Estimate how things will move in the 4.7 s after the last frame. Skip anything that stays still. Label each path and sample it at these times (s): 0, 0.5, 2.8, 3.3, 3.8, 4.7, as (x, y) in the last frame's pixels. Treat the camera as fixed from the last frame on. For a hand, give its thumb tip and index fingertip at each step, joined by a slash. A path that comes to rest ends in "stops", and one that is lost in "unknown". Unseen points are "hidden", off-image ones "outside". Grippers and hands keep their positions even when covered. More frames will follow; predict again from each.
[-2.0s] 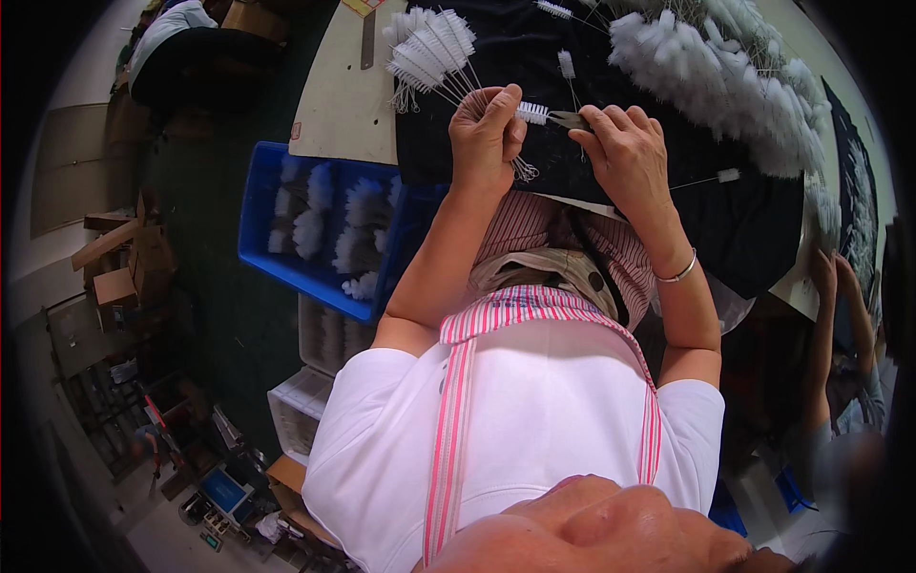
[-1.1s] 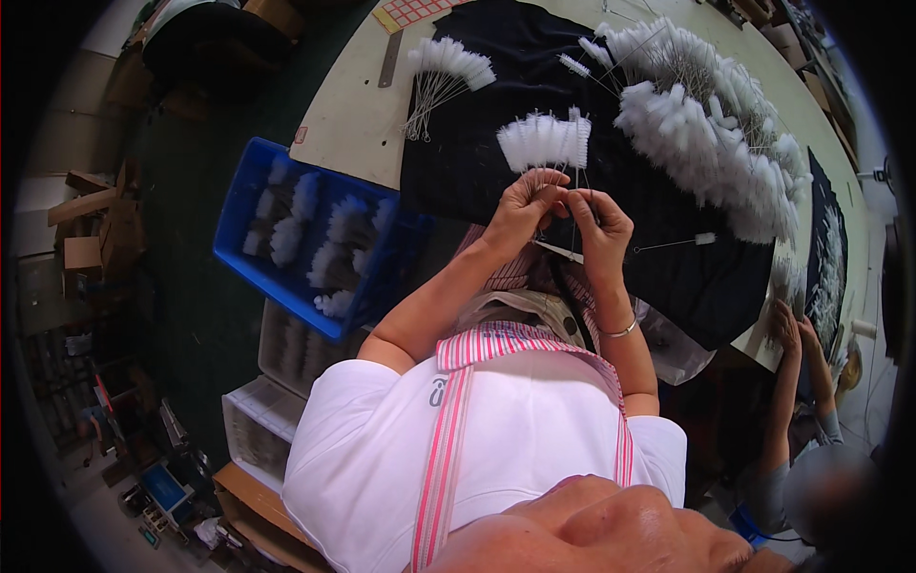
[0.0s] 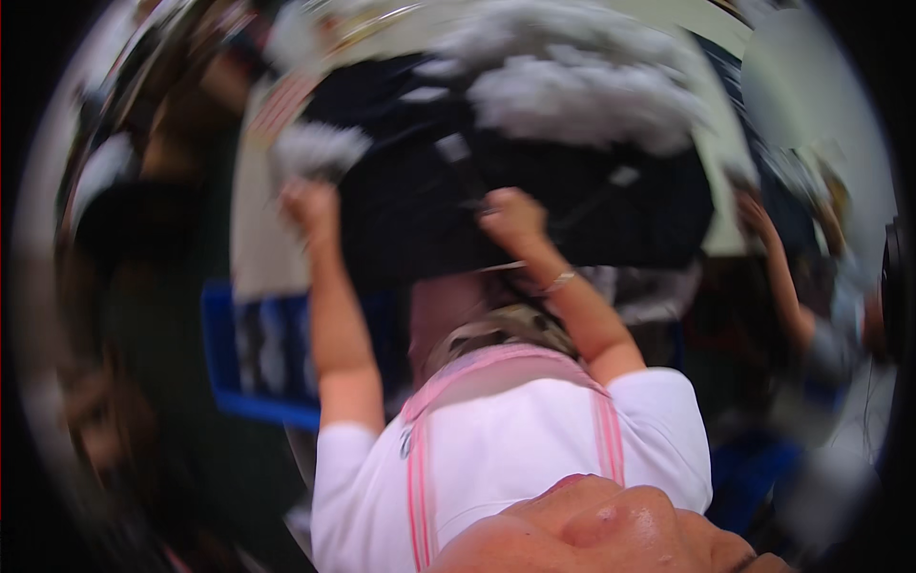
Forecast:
small metal thread snips: (484, 209) (490, 213) (576, 230) (566, 239) stops
small bunch of white wire brushes: (315, 158) (327, 164) (335, 163) stops
single white wire brush: (452, 148) (469, 143) (521, 139) (550, 177) (576, 160) (517, 163)
single white wire brush: hidden hidden (611, 217) (581, 189) (613, 180) (594, 169)
left hand: (317, 179)/(304, 184) (323, 186)/(281, 182) (520, 179)/(526, 173) (555, 215)/(563, 214) (589, 207)/(587, 204) (546, 196)/(542, 191)
right hand: (491, 211)/(495, 210) (490, 224)/(491, 216) (590, 233)/(592, 226) (569, 234)/(572, 213) (602, 210)/(607, 201) (557, 235)/(558, 227)

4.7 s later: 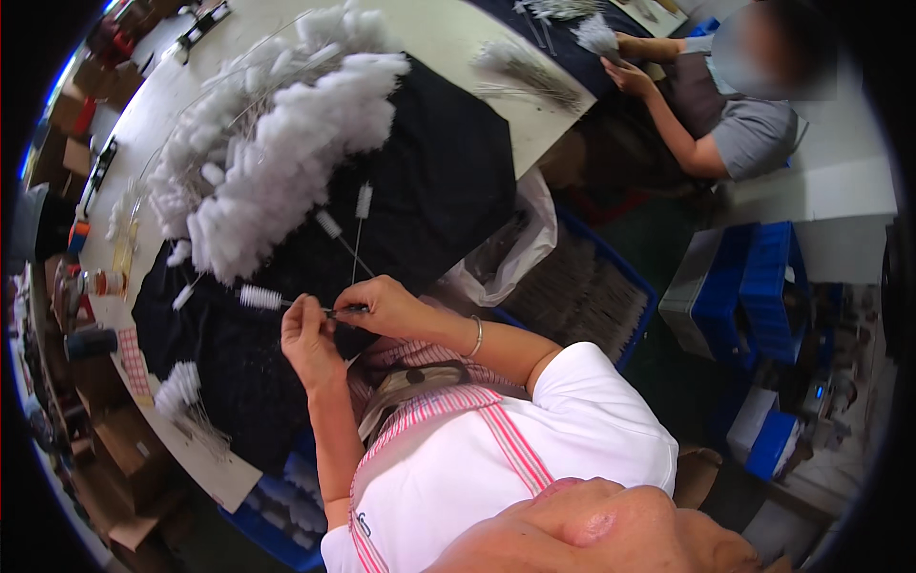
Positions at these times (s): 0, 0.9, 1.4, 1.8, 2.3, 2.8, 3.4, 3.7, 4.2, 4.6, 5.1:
small metal thread snips: (351, 309) (358, 272) (338, 277) (337, 281) (341, 285) (356, 269) (336, 289) (336, 291) (370, 281) (369, 250) (384, 284)
single white wire brush: (261, 298) (278, 290) (290, 302) (291, 304) (298, 305) (289, 302) (296, 307) (298, 308) (299, 285) (279, 278) (299, 250)
single white wire brush: (364, 201) (364, 201) (364, 201) (364, 201) (364, 201) (364, 201) (364, 201) (364, 201) (364, 201) (364, 201) (330, 217)
left hand: (306, 298)/(302, 292) (266, 289)/(266, 275) (282, 299)/(275, 283) (299, 303)/(277, 284) (303, 302)/(283, 286) (284, 293)/(274, 283) (286, 300)/(282, 295) (287, 301)/(283, 297) (303, 296)/(304, 285) (310, 295)/(315, 289) (342, 271)/(342, 263)
right hand: (345, 318)/(342, 307) (368, 280)/(356, 252) (349, 281)/(346, 259) (346, 283)/(347, 268) (348, 286)/(351, 277) (350, 291)/(361, 288) (340, 296)/(350, 278) (340, 298)/(352, 284) (356, 297)/(361, 291) (357, 256)/(377, 249) (368, 284)/(377, 277)

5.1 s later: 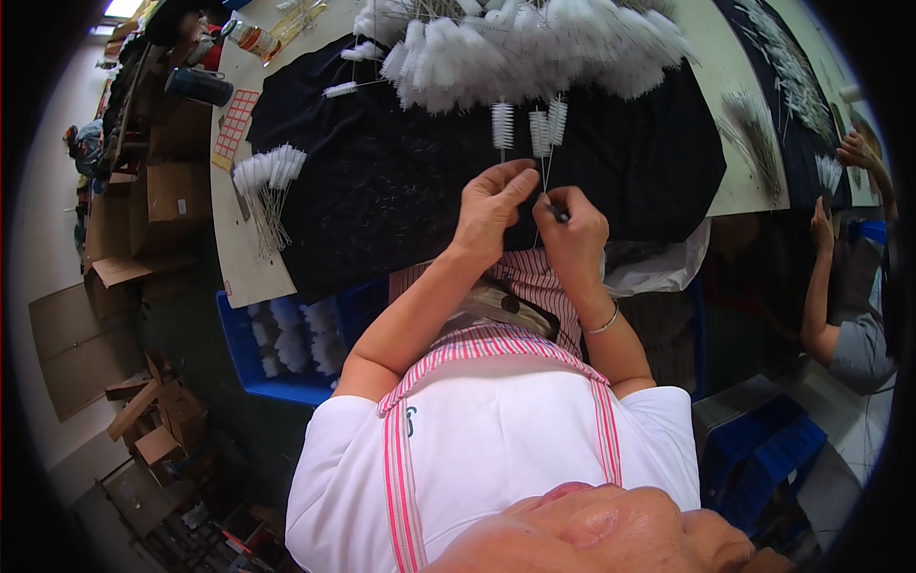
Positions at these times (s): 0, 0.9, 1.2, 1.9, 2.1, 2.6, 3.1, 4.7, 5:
small metal thread snips: (555, 212) (621, 139) (605, 134) (583, 232) (593, 273) (667, 269) hidden hidden hidden
single white wire brush: (502, 126) (489, 135) (490, 137) (533, 186) (567, 232) (545, 223) (489, 185) hidden hidden
single white wire brush: (540, 133) (511, 141) (507, 141) (552, 194) (584, 243) (570, 239) (496, 185) hidden hidden
single white wire brush: (557, 122) (533, 141) (536, 142) (573, 199) (602, 253) hidden hidden hidden hidden
left hand: (532, 174)/(531, 166) (510, 180)/(513, 178) (508, 179)/(509, 176) (539, 226)/(536, 224) (560, 267)/(557, 265) (545, 255)/(547, 257) (487, 228)/(496, 210) (449, 8)/(453, 13) (437, 2)/(443, 10)
right hand: (542, 201)/(553, 201) (621, 150)/(618, 129) (607, 148)/(608, 132) (554, 232)/(549, 231) (575, 269)/(570, 267) (654, 255)/(651, 262) (663, 253)/(657, 263) (545, 204)/(547, 199) (553, 185)/(553, 175)

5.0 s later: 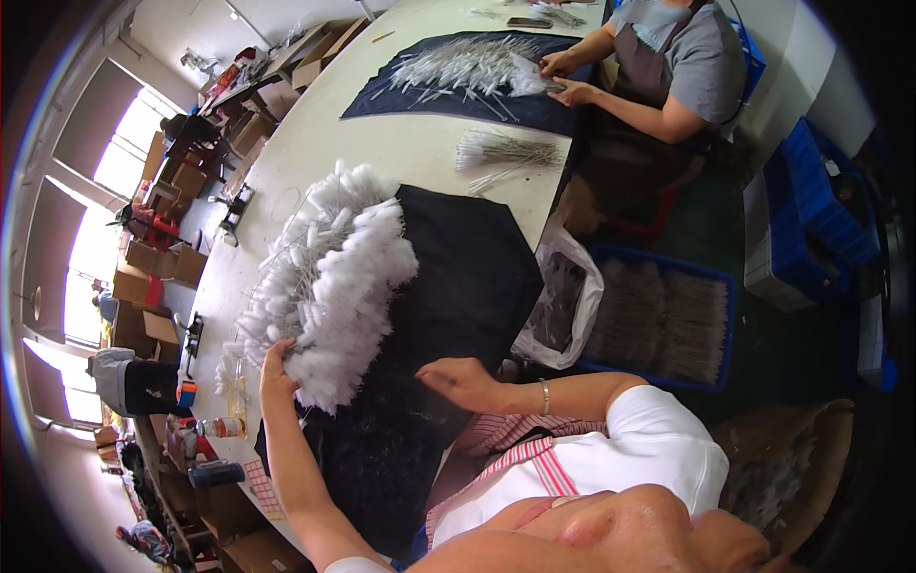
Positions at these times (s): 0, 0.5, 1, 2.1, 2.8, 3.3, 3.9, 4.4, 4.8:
small metal thread snips: hidden hidden (332, 337) (440, 366) hidden hidden (572, 249) (433, 419) (414, 422)
large fanned bunch of white wire brushes: hidden (308, 382) (305, 404) (360, 437) (355, 441) (359, 441) (354, 462) (371, 434) (362, 454)
left hand: (288, 337)/(297, 336) (278, 351)/(288, 353) (271, 381)/(286, 374) (398, 421)/(394, 410) (398, 432)/(387, 413) (390, 426)/(386, 410) (380, 438)/(374, 431) (408, 458)/(409, 429) (400, 444)/(411, 437)
right hand: (425, 379)/(421, 373) (323, 353)/(310, 344) (323, 346)/(326, 346) (426, 377)/(428, 379) (386, 427)/(393, 413) (418, 370)/(417, 373) (581, 182)/(569, 215) (419, 426)/(407, 429) (443, 454)/(426, 466)

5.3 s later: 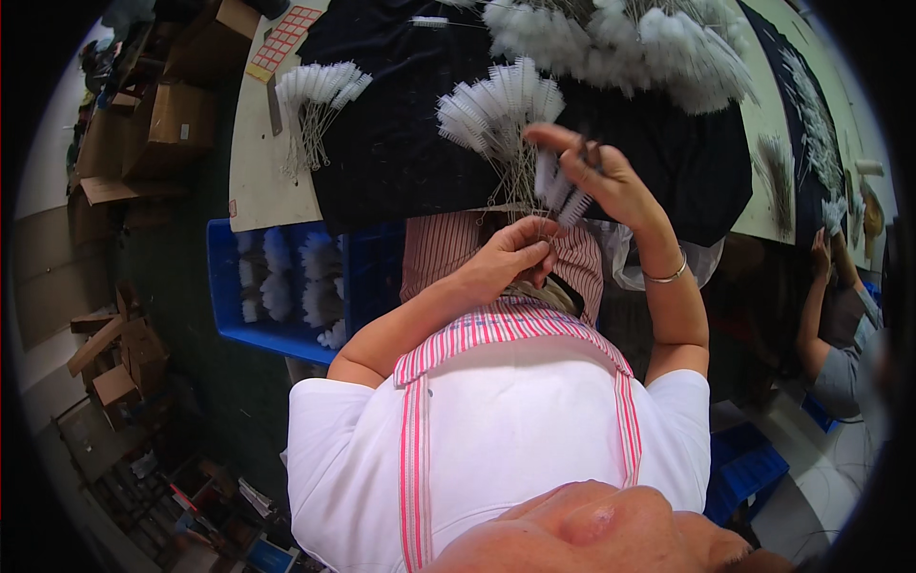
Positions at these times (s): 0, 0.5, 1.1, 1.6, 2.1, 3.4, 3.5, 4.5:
small metal thread snips: (590, 152) (608, 111) (627, 68) (565, 139) hidden hidden hidden hidden
large fanned bunch of white wire brushes: (501, 117) (503, 115) (507, 111) (519, 102) (530, 126) (503, 119) (505, 119) (535, 116)
handful of white wire brushes: hidden hidden hidden hidden hidden (612, 114) (614, 115) (654, 137)
left hand: (548, 243)/(561, 235) (479, 160)/(467, 155) (488, 127)/(466, 112) (533, 130)/(546, 119) (551, 169)/(570, 167) (516, 159)/(485, 131) (518, 159)/(486, 132) (570, 150)/(572, 148)
right hand: (563, 157)/(537, 134) (505, 141)/(533, 132) (596, 45)/(601, 47) (542, 132)/(541, 124) unknown

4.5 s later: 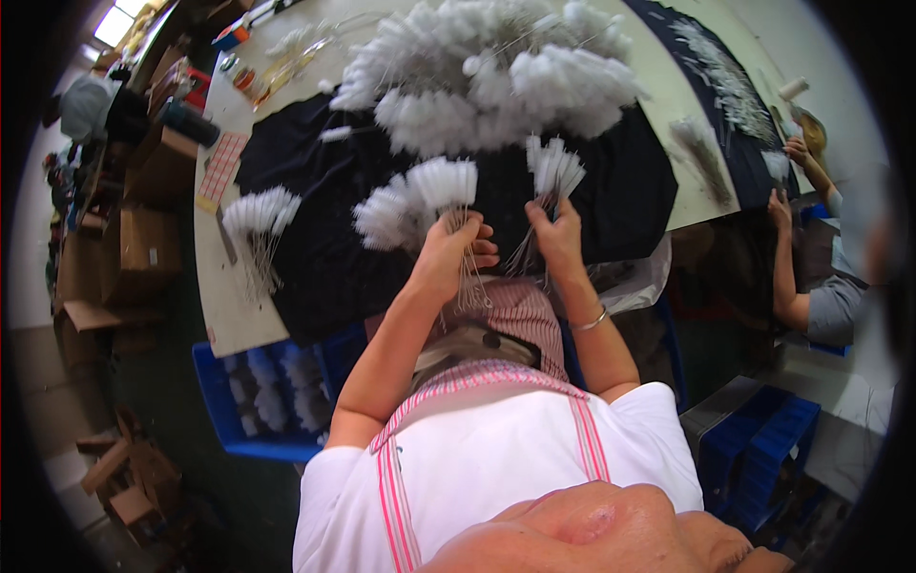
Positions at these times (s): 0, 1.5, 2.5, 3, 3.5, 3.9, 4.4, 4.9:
small metal thread snips: hidden (502, 249) (511, 236) (425, 228) hidden hidden hidden hidden
large fanned bunch of white wire brushes: (441, 198) (481, 282) (406, 226) (352, 261) (364, 258) (388, 210) (430, 188) (437, 202)
handful of white wire brushes: (555, 175) (439, 205) (424, 201) (418, 199) (434, 172) (461, 153) (538, 121) (574, 143)
left hand: (478, 219)/(481, 216) (501, 338)/(508, 320) (430, 258)/(432, 251) (398, 265)/(397, 264) (413, 264)/(406, 261) (431, 229)/(429, 223) (476, 210)/(476, 204) (486, 226)/(479, 216)
right hand: (533, 204)/(539, 202) (488, 253)/(466, 235) (488, 232)/(487, 238) (419, 252)/(448, 207) (449, 209)/(463, 188) (463, 190)/(467, 183) (518, 153)/(518, 158) (534, 161)/(532, 166)

